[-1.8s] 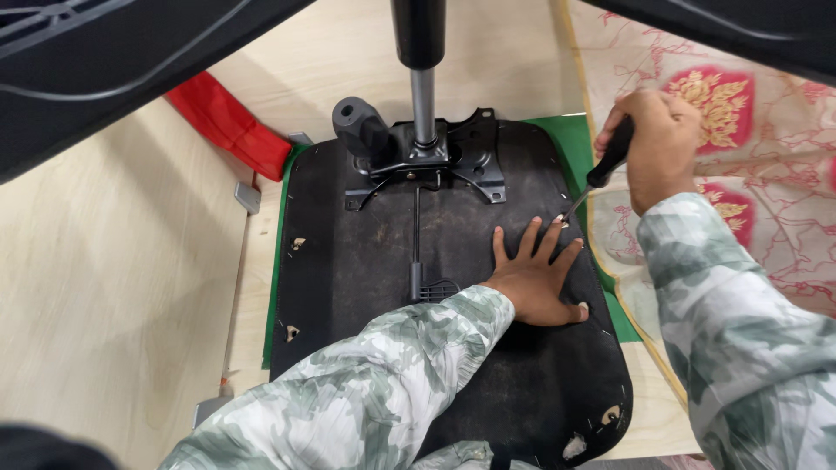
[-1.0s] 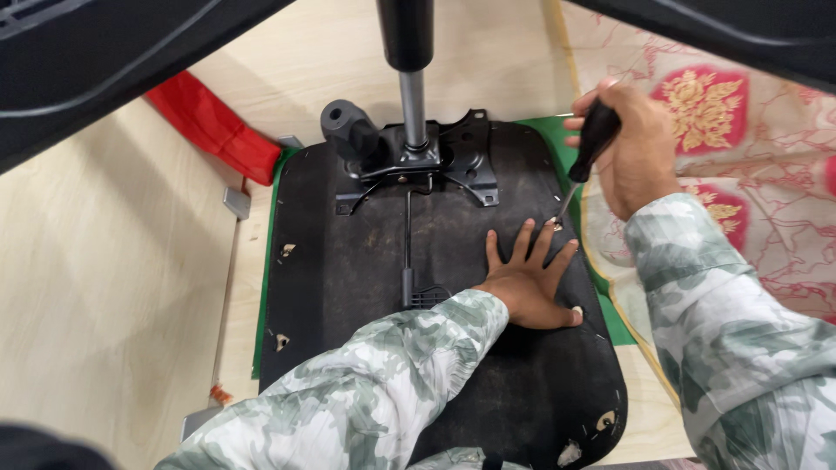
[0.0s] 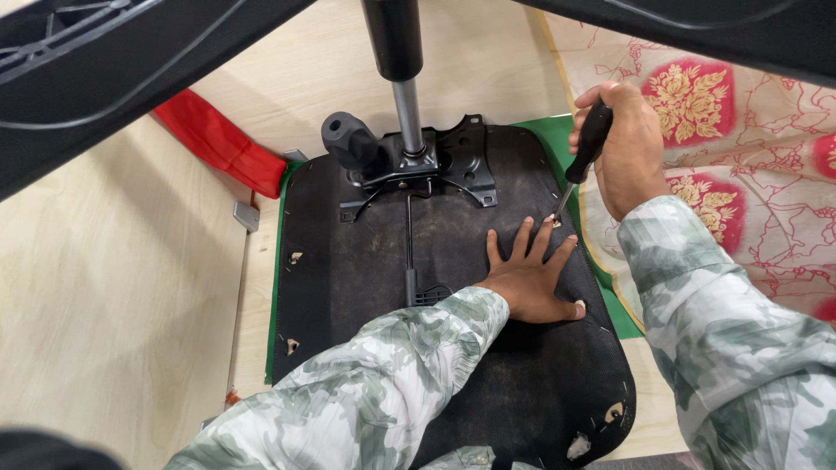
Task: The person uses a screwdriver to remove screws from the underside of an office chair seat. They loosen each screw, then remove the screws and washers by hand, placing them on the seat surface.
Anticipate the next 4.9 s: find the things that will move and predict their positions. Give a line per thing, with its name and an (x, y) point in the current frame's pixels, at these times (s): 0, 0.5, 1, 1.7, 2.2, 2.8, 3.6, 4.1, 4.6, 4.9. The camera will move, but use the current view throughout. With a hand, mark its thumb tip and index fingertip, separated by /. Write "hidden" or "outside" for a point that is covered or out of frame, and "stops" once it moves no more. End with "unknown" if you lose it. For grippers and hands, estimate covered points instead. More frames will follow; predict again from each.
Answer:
black-handled screwdriver: (580, 166) (584, 168) (572, 168) (574, 164) (560, 171) (581, 164) (594, 178) (564, 175) (574, 174) (580, 177)
right hand: (616, 83)/(585, 103) (599, 92)/(594, 105) (593, 56)/(577, 110) (593, 84)/(578, 111) (555, 88)/(547, 117) (612, 83)/(585, 108) (632, 81)/(607, 131) (557, 121)/(546, 141) (569, 110)/(567, 125) (591, 81)/(577, 110)

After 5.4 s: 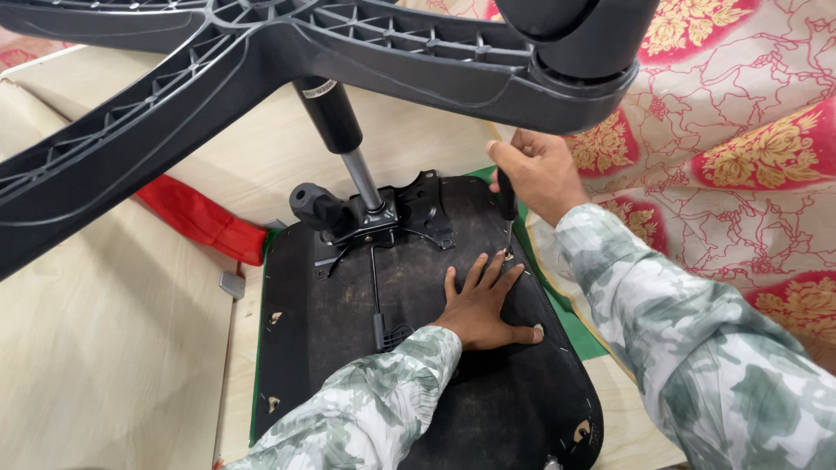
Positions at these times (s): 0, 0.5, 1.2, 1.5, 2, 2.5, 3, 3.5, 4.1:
right hand: (491, 147)/(500, 167) (511, 131)/(504, 153) (498, 154)/(495, 168) (503, 135)/(501, 173) (482, 166)/(472, 179) (517, 126)/(506, 163) (493, 163)/(505, 172) (532, 139)/(524, 173) (491, 151)/(485, 171)

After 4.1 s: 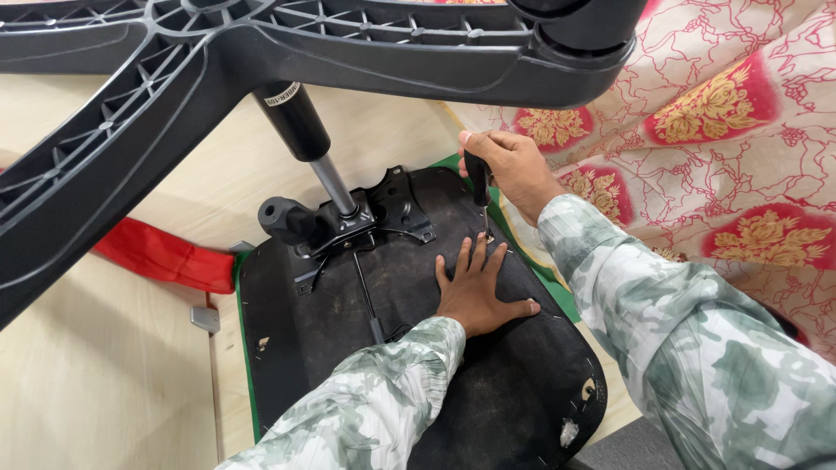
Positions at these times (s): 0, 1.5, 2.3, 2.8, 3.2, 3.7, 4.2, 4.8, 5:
black-handled screwdriver: (481, 192) (490, 189) (500, 191) (493, 189) (495, 190) (493, 188) (492, 188) (502, 191) (493, 189)
right hand: (467, 135)/(463, 155) (479, 134)/(468, 162) (487, 139)/(486, 160) (493, 132)/(479, 155) (485, 134)/(478, 153) (479, 133)/(474, 152) (475, 136)/(473, 155) (495, 125)/(490, 149) (499, 120)/(485, 139)

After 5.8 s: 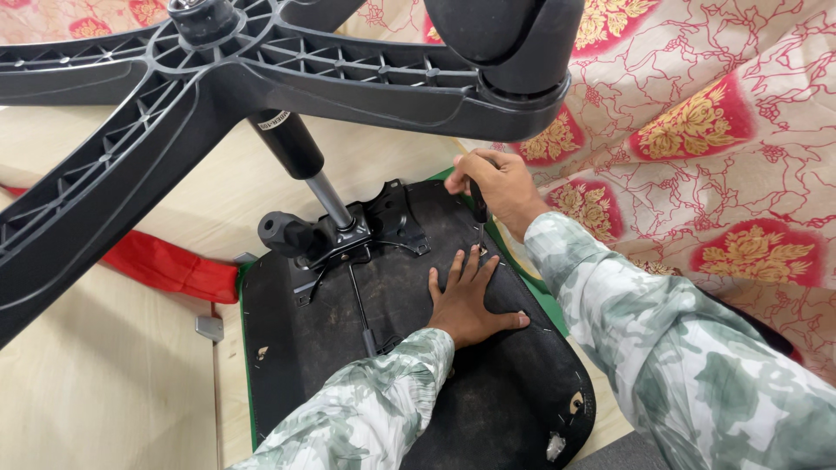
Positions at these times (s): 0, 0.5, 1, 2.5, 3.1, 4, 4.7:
right hand: (461, 159)/(456, 182) (459, 149)/(448, 173) (438, 177)/(458, 182) (459, 152)/(466, 181) (453, 156)/(458, 178) (461, 137)/(462, 160) (438, 146)/(443, 179)

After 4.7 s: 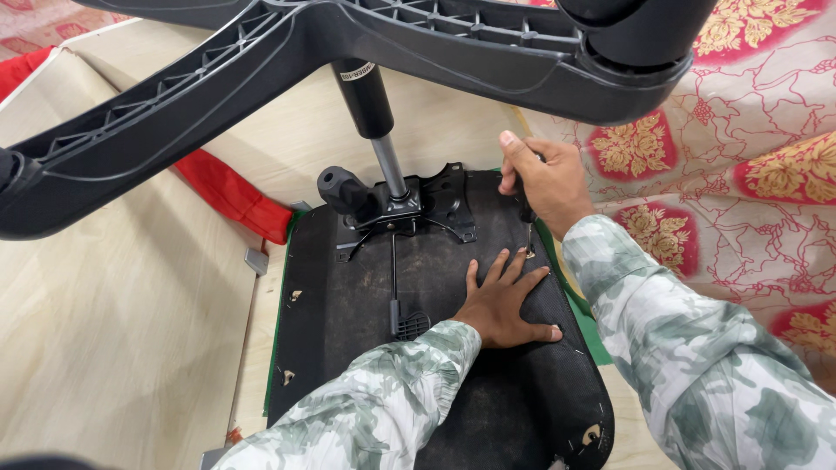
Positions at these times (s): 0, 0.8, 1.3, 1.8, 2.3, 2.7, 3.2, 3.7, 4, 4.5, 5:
right hand: (510, 134)/(506, 170) (521, 152)/(531, 159) (536, 122)/(525, 161) (531, 144)/(522, 166) (543, 143)/(523, 150) (552, 133)/(533, 150) (526, 146)/(526, 158) (537, 127)/(525, 161) (530, 146)/(525, 162) (533, 139)/(524, 154) (523, 143)/(513, 159)

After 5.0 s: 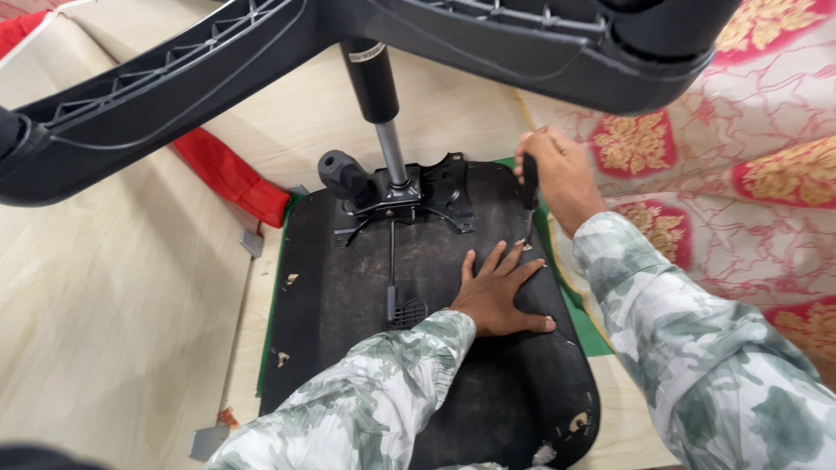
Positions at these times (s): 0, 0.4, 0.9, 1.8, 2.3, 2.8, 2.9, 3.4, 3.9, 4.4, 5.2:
black-handled screwdriver: (529, 196) (542, 200) (539, 201) (531, 207) (528, 203) (531, 206) (531, 206) (520, 206) (531, 212) (512, 199) (548, 201)
left hand: (553, 331)/(537, 261) (546, 332)/(533, 262) (542, 335)/(529, 263) (540, 337)/(524, 266) (542, 331)/(524, 267) (539, 322)/(525, 268) (537, 320)/(526, 268) (489, 294)/(509, 271) (492, 306)/(499, 278) (488, 299)/(499, 280) (534, 308)/(525, 263)
right hand: (531, 135)/(519, 151) (541, 145)/(546, 160) (560, 120)/(549, 156) (548, 132)/(542, 160) (544, 152)/(543, 164) (536, 135)/(532, 169) (544, 132)/(536, 166) (527, 151)/(522, 172) (543, 152)/(539, 169) (511, 136)/(505, 162) (570, 115)/(561, 154)

